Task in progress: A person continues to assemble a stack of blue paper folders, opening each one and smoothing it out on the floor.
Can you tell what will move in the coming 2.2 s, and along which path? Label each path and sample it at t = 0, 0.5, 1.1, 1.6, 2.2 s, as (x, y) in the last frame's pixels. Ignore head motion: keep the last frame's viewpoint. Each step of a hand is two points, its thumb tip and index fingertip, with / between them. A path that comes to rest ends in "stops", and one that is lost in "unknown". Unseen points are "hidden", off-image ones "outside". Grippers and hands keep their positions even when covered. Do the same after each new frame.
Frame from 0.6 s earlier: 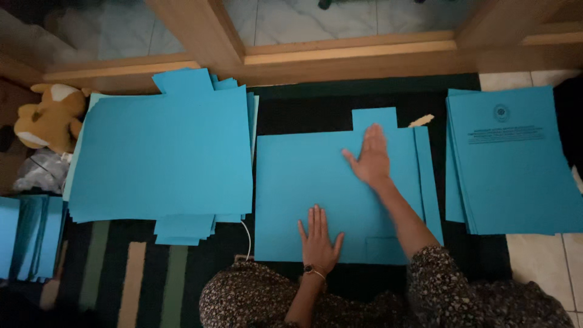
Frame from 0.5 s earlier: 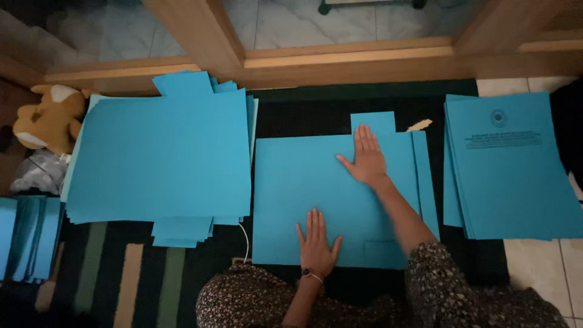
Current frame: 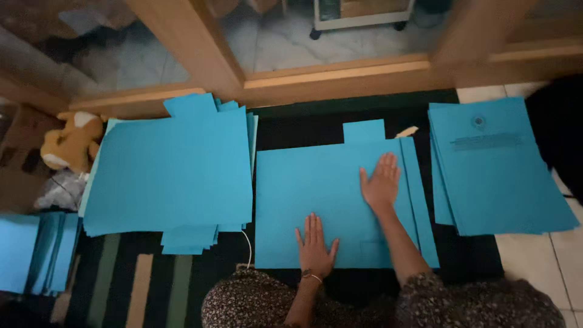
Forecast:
right hand: (362, 168)/(386, 154) (391, 170)/(417, 150) (396, 186)/(413, 166) (405, 221)/(420, 197) (392, 159)/(408, 139)

